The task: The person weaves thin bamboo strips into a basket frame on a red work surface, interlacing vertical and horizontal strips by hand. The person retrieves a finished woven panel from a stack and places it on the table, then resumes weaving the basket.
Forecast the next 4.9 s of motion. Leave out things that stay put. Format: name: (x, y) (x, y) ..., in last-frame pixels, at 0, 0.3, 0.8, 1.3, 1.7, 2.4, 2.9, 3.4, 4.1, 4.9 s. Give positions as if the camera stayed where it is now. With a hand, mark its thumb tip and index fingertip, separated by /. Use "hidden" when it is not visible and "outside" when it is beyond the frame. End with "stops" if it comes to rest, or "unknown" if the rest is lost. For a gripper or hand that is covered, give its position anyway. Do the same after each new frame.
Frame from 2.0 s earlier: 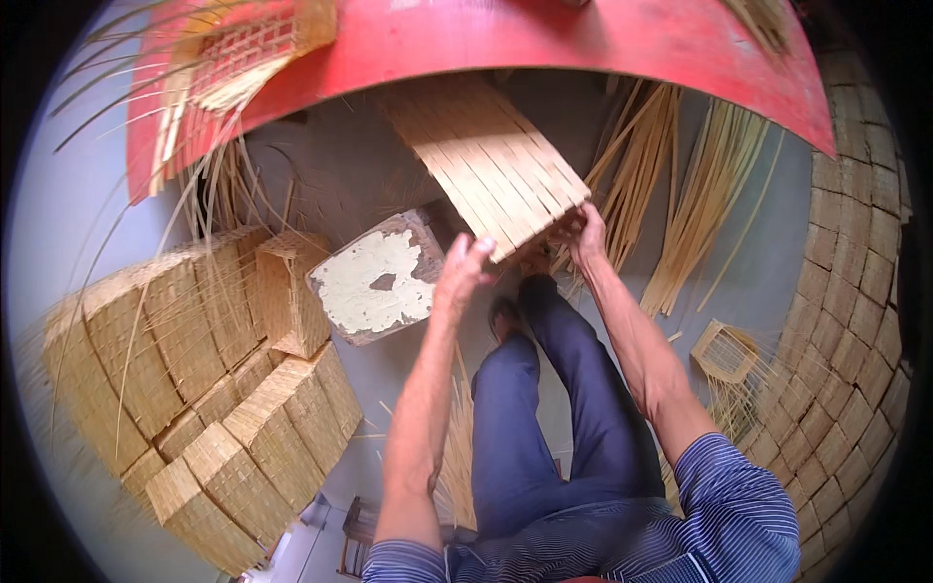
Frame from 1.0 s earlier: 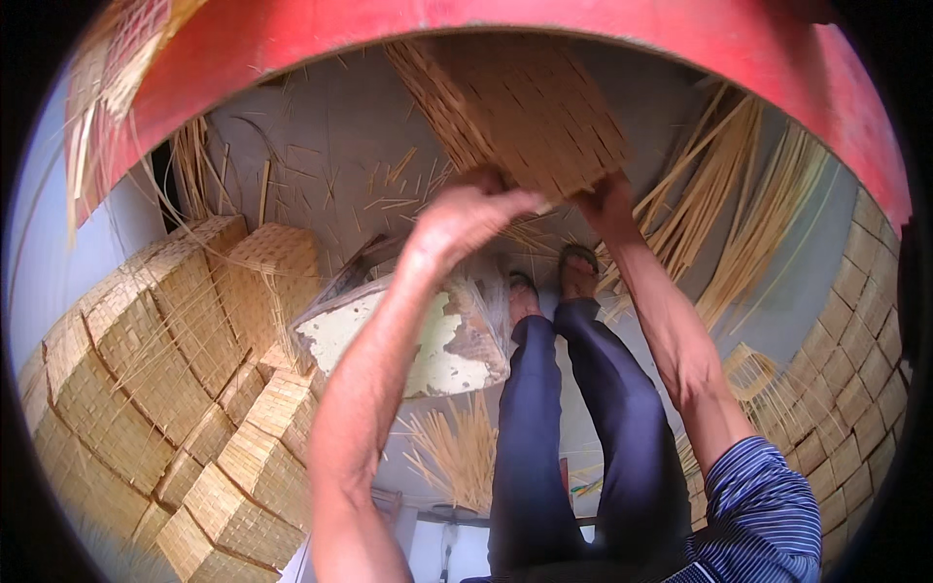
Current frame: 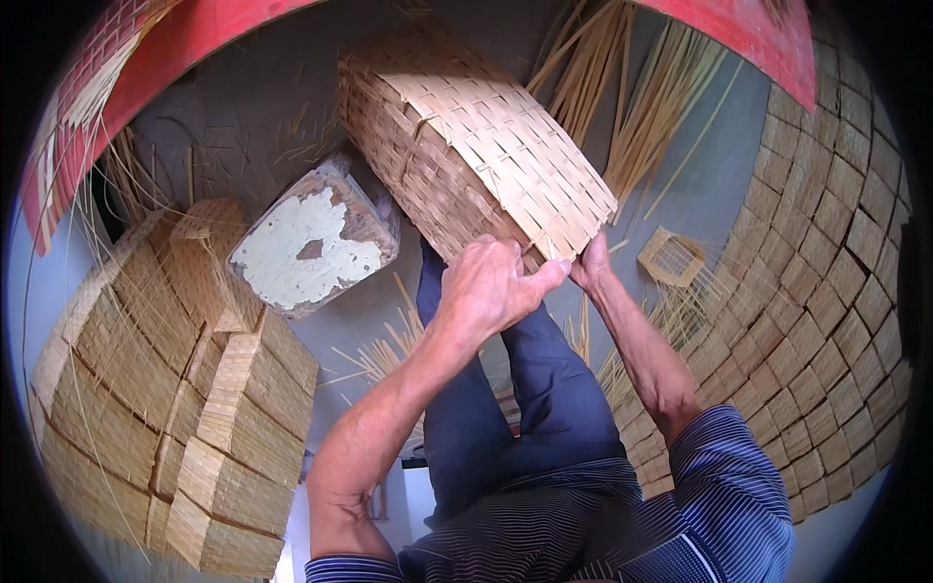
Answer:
finished woven bamboo basket: (469, 153) (466, 149) (458, 136) (432, 112) (378, 62) (346, 48) hidden hidden hidden hidden
left hand: (558, 269)/(505, 283) (561, 250)/(510, 256) (561, 250)/(505, 262) (498, 221)/(453, 229) (393, 130)/(370, 139) (322, 110)/(321, 112) (279, 141)/(270, 123) (361, 256)/(340, 220) (343, 82)/(333, 78) (177, 170)/(183, 147)
right hand: (586, 206)/(558, 200) (578, 209)/(551, 200) (577, 192)/(551, 182) (550, 143)/(522, 139) (471, 75)/(453, 74) (395, 121)/(390, 119) (316, 26)/(314, 33) (490, 180)/(493, 187) outside outside

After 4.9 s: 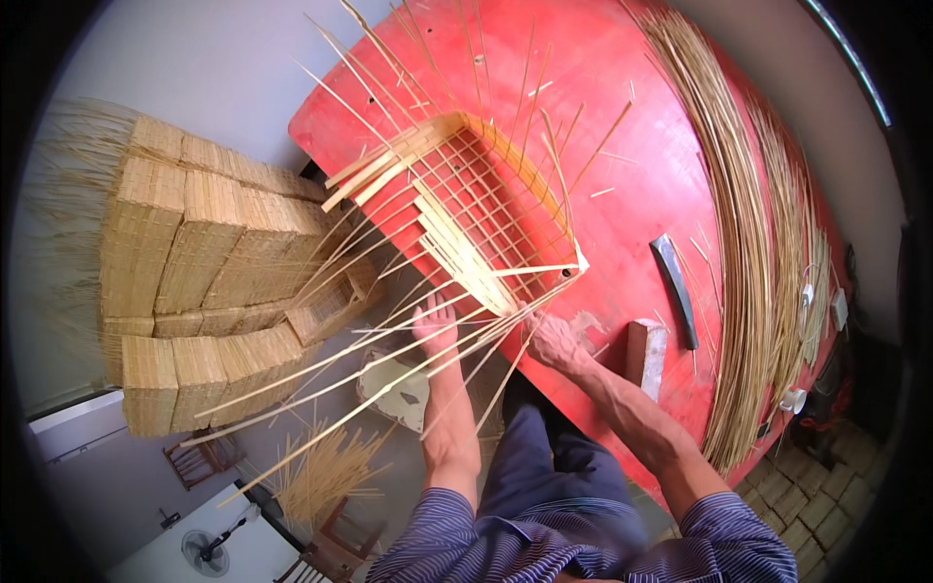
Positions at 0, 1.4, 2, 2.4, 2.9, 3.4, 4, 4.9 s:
unfinished bamboo basket frame with protruding strips: (474, 219) (492, 207) (513, 216) (505, 233) (496, 235) (471, 237) (457, 239) (446, 238)
left hand: (414, 306)/(424, 294) (402, 275)/(389, 250) (403, 82)/(410, 46) (415, 112)/(435, 102) (381, 166)/(390, 160) (380, 183)/(383, 182) (376, 189)/(384, 185) (383, 187)/(385, 190)
right hand: (529, 332)/(525, 307) (584, 314)/(570, 318) (607, 320)/(590, 338) (645, 326)/(628, 333) (603, 327)/(602, 322) (369, 139)/(386, 128) (350, 125)/(361, 117) (359, 146)/(377, 141)

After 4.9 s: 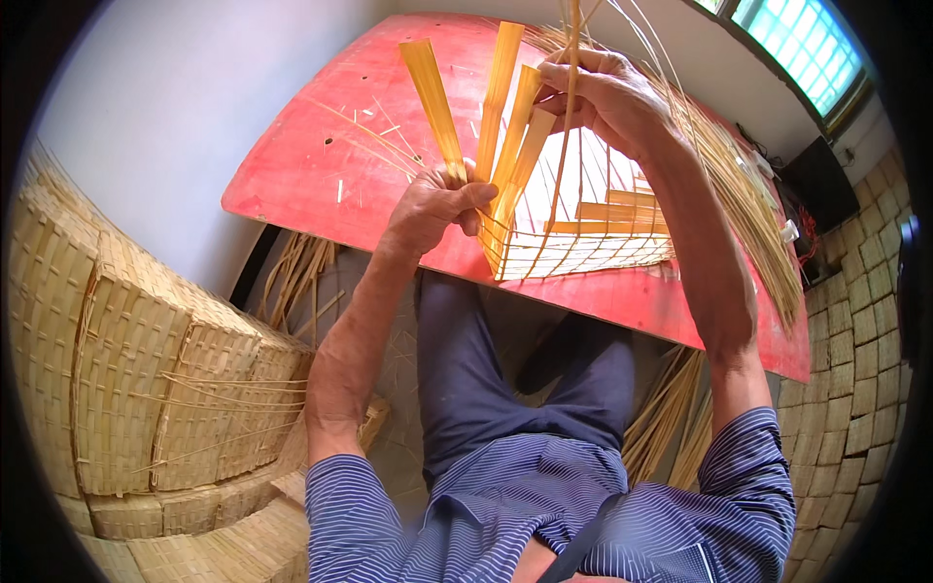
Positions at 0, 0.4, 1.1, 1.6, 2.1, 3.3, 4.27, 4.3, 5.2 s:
unfinished bamboo basket frame with protruding strips: (583, 226) (581, 227) (593, 228) (594, 226) (595, 222) (599, 226) (615, 226) (615, 227) (619, 238)
left hand: (492, 182)/(485, 196) (509, 192)/(501, 204) (519, 200)/(509, 210) (524, 220)/(522, 205) (494, 167)/(496, 182) (541, 239)/(519, 205) (558, 238)/(537, 201) (557, 237)/(537, 201) (543, 227)/(545, 197)
right hand: (541, 66)/(535, 77) (529, 78)/(518, 95) (531, 104)/(528, 114) (504, 144)/(506, 150) (518, 119)/(511, 133) (547, 82)/(514, 117) (595, 156)/(594, 167) (597, 158)/(595, 169) (604, 192)/(607, 202)

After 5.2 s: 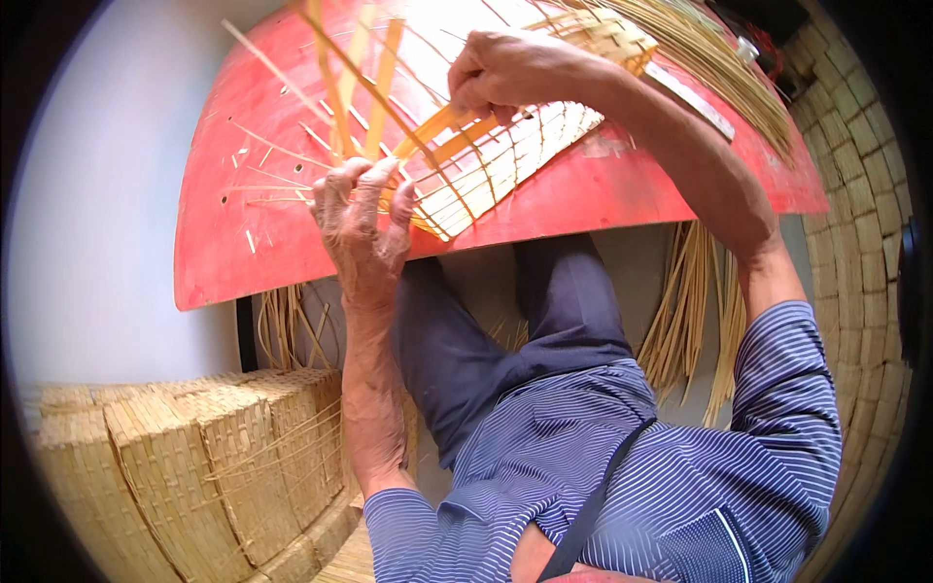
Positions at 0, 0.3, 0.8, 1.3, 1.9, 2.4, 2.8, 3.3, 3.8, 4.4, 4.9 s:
unfinished bamboo basket frame with protruding strips: (503, 146) (512, 143) (514, 144) (523, 130) (526, 116) (477, 162) (478, 162) (490, 151) (464, 150) (467, 150) (480, 151)
left hand: (406, 185)/(386, 154) (444, 173)/(399, 138) (437, 159)/(400, 142) (467, 145)/(455, 120) (463, 143)/(444, 143) (396, 151)/(386, 150) (399, 150)/(389, 146) (399, 150)/(392, 138) (286, 175)/(274, 154) (321, 113)/(306, 114) (284, 137)/(278, 131)
right hand: (455, 104)/(470, 112) (460, 106)/(469, 107) (471, 126)/(477, 118) (474, 137)/(490, 134) (444, 106)/(437, 111) (391, 128)/(392, 127) (390, 124)/(392, 122) (391, 120)/(395, 121) (337, 107)/(348, 101) (336, 109)/(350, 124) (340, 116)/(350, 133)

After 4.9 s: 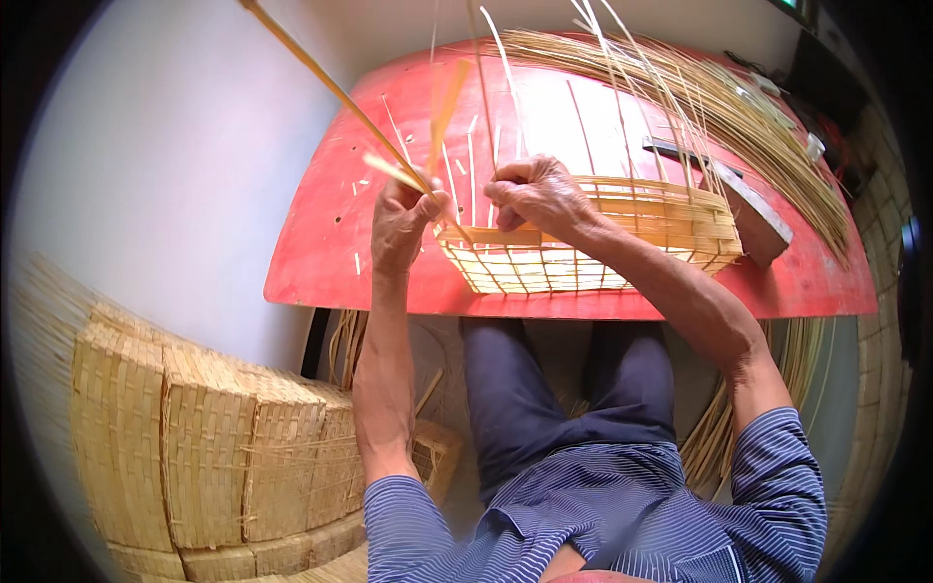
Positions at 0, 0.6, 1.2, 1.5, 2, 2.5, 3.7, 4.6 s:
unfinished bamboo basket frame with protruding strips: (586, 240) (595, 239) (592, 241) (599, 242) (598, 244) (590, 243) (600, 251) (609, 249)
left hand: (438, 189)/(431, 183) (437, 185)/(430, 183) (485, 191)/(474, 167) (508, 233)/(477, 168) (487, 250)/(487, 191) (461, 257)/(454, 191) (478, 259)/(499, 201) (507, 191)/(491, 177)
right hand: (485, 187)/(489, 202) (492, 184)/(496, 202) (509, 146)/(514, 160) (517, 142)/(520, 154) (540, 184)/(539, 186) (564, 207)/(561, 210) (580, 215)/(585, 223) (582, 218)/(586, 227)

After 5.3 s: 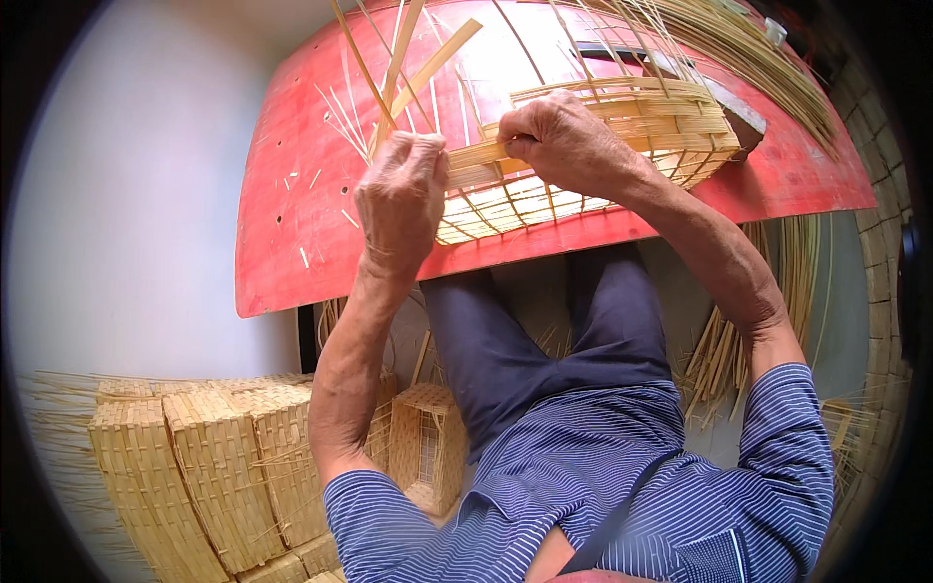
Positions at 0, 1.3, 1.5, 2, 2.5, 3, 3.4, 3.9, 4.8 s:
unfinished bamboo basket frame with protruding strips: (571, 168) (571, 165) (572, 164) (571, 169) (568, 166) (558, 160) (550, 168) (557, 169) (550, 164)
left hand: (445, 155)/(436, 140) (432, 154)/(423, 157) (435, 155)/(423, 159) (472, 162)/(443, 132) (515, 189)/(485, 122) (514, 185)/(498, 119) (518, 186)/(505, 127) (515, 186)/(502, 135) (389, 136)/(370, 106)
right hand: (512, 140)/(517, 141) (516, 115)/(523, 116) (496, 101)/(509, 103) (527, 111)/(531, 117) (532, 100)/(529, 107) (527, 113)/(519, 112) (532, 109)/(536, 115) (534, 105)/(534, 119) (432, 92)/(439, 89)

